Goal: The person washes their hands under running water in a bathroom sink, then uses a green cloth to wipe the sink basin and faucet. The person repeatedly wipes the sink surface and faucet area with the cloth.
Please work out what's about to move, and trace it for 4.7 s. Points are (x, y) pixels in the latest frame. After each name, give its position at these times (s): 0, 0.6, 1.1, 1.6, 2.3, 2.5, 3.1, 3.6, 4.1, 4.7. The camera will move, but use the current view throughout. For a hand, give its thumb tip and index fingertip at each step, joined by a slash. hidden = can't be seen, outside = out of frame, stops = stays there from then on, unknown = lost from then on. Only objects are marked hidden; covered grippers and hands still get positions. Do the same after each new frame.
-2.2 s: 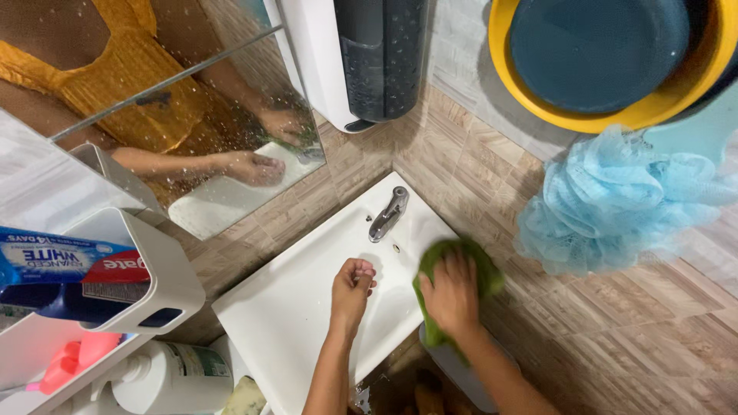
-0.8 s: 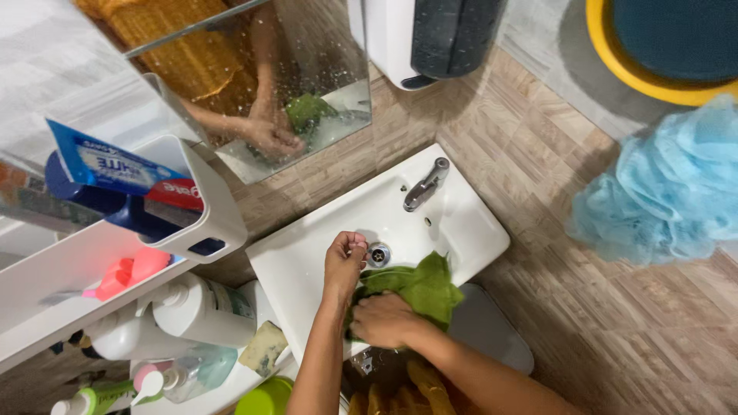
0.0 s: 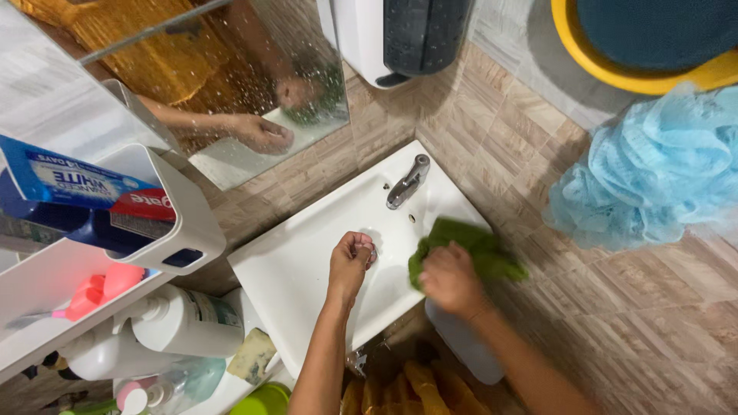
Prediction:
green cloth: (461, 251) (451, 271) (401, 314) (366, 367) (358, 287) (366, 304) (335, 354) (303, 298) (301, 277) (320, 339)
left hand: (369, 246)/(371, 245) (380, 247)/(382, 247) (373, 251)/(375, 248) (325, 261)/(327, 257) (281, 281)/(283, 278) (278, 281)/(278, 278) (246, 294)/(246, 290) (243, 301)/(242, 296) (249, 306)/(248, 301) (252, 318)/(252, 314)
right hand: (424, 280)/(427, 273) (467, 244)/(486, 250) (443, 275)/(426, 269) (391, 324)/(402, 317) (310, 281)/(321, 257) (311, 315)/(326, 302) (322, 400)/(318, 372) (269, 304)/(276, 282) (259, 316)/(248, 294) outside/(322, 403)

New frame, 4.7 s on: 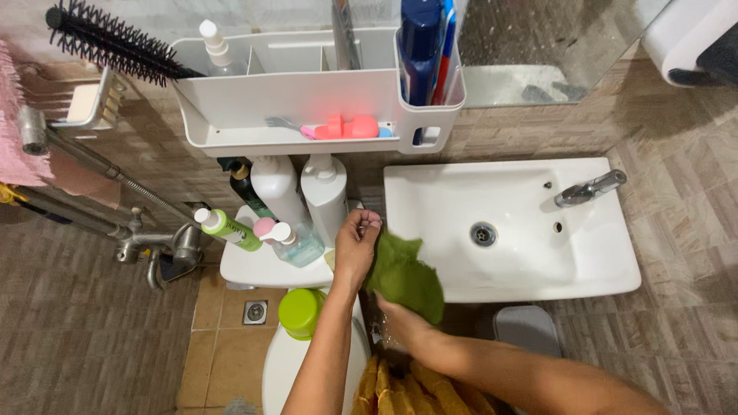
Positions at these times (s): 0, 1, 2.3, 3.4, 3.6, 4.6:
green cloth: (404, 277) (426, 208) (496, 225) (450, 268) (531, 266) (445, 256)
small white plastic stick: hidden (367, 222) (411, 204) (422, 203) (415, 201) hidden
left hand: (376, 224)/(378, 221) (378, 219)/(375, 209) (415, 207)/(414, 200) (428, 203)/(431, 199) (420, 199)/(423, 195) (423, 216)/(424, 212)
right hand: (384, 344)/(378, 328) (385, 211)/(386, 198) (464, 216)/(484, 200) (438, 276)/(435, 279) (509, 277)/(526, 290) (417, 269)/(412, 254)

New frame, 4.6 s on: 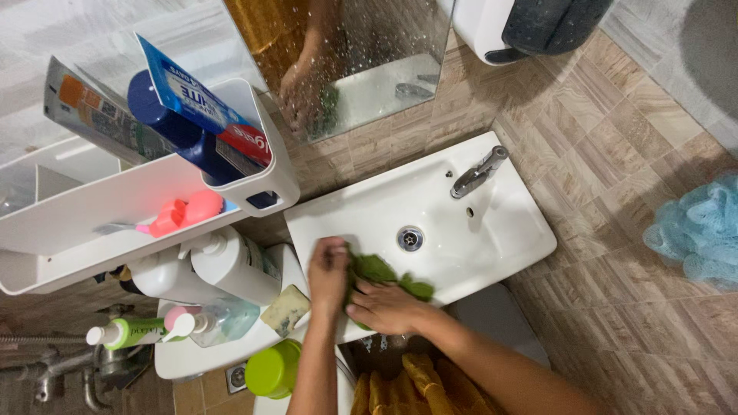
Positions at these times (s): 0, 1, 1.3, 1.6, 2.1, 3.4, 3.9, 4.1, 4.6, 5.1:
green cloth: (378, 281) (404, 227) (376, 251) (367, 305) (340, 386) (322, 214) (429, 170) (426, 168) (427, 168) (431, 184)
left hand: (343, 250)/(345, 244) (400, 275)/(396, 260) (380, 259)/(378, 242) (330, 249)/(328, 234) (270, 310)/(315, 293) (372, 271)/(353, 222) (382, 264)/(375, 228) (391, 263)/(386, 229) (393, 271)/(390, 240) (417, 262)/(415, 232)
right hand: (351, 308)/(347, 289) (392, 255)/(386, 228) (353, 297)/(357, 262) (342, 358)/(330, 337) (333, 351)/(327, 329) (318, 256)/(314, 225) (424, 157)/(454, 146) (422, 157)/(457, 144) (424, 155)/(460, 143) (422, 190)/(423, 167)

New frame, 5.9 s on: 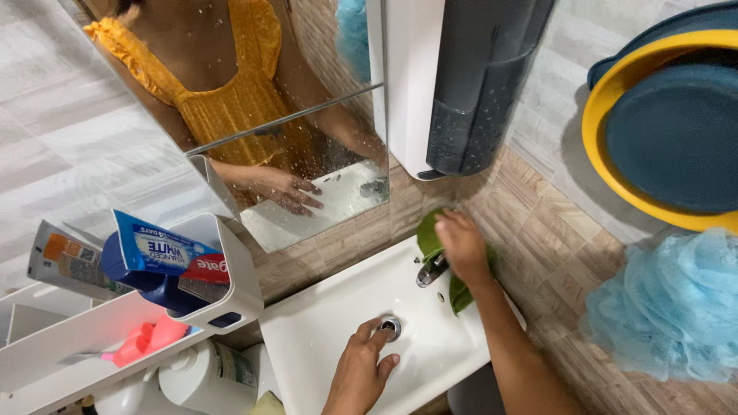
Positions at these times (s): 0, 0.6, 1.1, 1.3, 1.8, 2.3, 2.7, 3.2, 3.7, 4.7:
green cloth: (450, 254) (465, 287) (408, 316) (381, 291) (389, 247) (344, 289) (334, 299) (405, 288) (424, 307) (426, 348)
left hand: (396, 359)/(392, 331) (400, 360)/(396, 333) (397, 367)/(395, 342) (385, 365)/(376, 334) (371, 369)/(366, 344) (329, 348)/(324, 328) (336, 344)/(332, 326) (371, 344)/(368, 328) (361, 349)/(357, 335) (358, 342)/(355, 330)
right hand: (441, 222)/(439, 218) (452, 285)/(464, 273) (412, 336)/(392, 311) (381, 312)/(373, 279) (382, 259)/(398, 248) (339, 297)/(339, 275) (340, 326)/(317, 301) (412, 298)/(411, 275) (406, 314)/(405, 296) (410, 375)/(410, 353)

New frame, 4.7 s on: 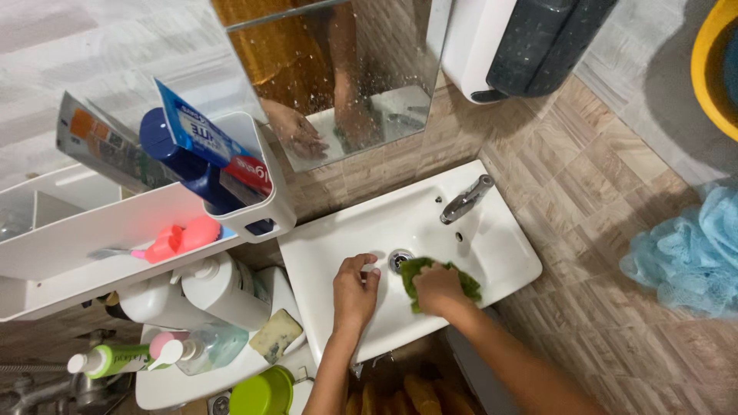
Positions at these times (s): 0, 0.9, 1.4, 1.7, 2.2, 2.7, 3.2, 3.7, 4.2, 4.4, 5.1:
green cloth: (436, 281) (496, 230) (496, 222) (501, 271) (420, 228) (408, 212) (324, 243) (359, 313) (408, 308) (376, 293) (409, 257)
small white plastic stick: (369, 267) (383, 261) (403, 256) (409, 259) (361, 258) (348, 273) (302, 287) (285, 287) (279, 291) (292, 285) (316, 273)
left hand: (375, 269)/(372, 257) (392, 263)/(390, 252) (412, 260)/(411, 251) (415, 263)/(414, 252) (369, 258)/(363, 243) (354, 275)/(347, 263) (313, 286)/(302, 270) (292, 281)/(288, 271) (287, 286)/(284, 277) (298, 281)/(296, 272) (326, 269)/(325, 260)
right hand: (419, 304)/(418, 285) (479, 230)/(478, 211) (479, 234)/(477, 211) (482, 287)/(471, 269) (411, 250)/(401, 225) (398, 217)/(407, 193) (299, 249)/(289, 230) (328, 363)/(322, 351) (370, 347)/(357, 317) (321, 313)/(323, 275) (353, 284)/(353, 250)

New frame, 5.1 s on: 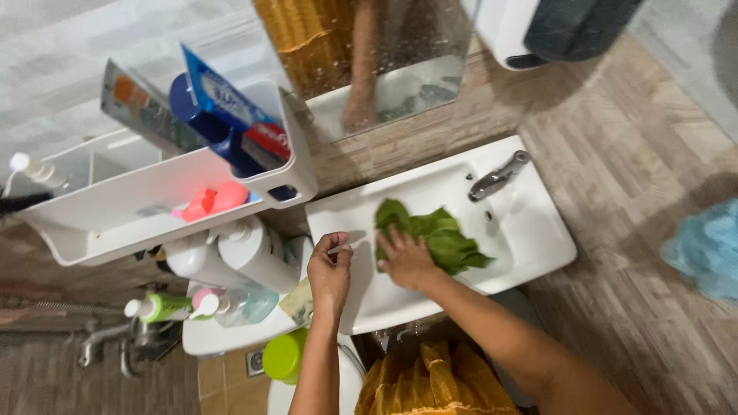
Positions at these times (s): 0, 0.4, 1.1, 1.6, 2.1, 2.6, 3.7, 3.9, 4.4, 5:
green cloth: (431, 237) (465, 231) (457, 287) (446, 287) (520, 253) (480, 247) (410, 324) (384, 378) (369, 293) (339, 285)
small white plastic stick: (338, 249) (344, 247) (367, 236) (370, 235) (370, 236) (375, 241) (371, 248) (352, 252) hidden hidden
left hand: (347, 245)/(346, 236) (352, 247)/(351, 237) (376, 235)/(377, 226) (377, 233)/(378, 225) (377, 236)/(379, 227) (383, 239)/(384, 233) (382, 244)/(384, 240) (364, 247)/(365, 241) (366, 281)/(350, 261) (335, 245)/(301, 235)
right hand: (374, 262)/(375, 229) (439, 238)/(436, 220) (426, 291)/(439, 296) (430, 308)/(440, 306) (495, 247)/(501, 248) (461, 266)/(460, 267) (435, 293)/(422, 298) (380, 338)/(372, 343) (391, 276)/(367, 272) (380, 267)/(368, 277)

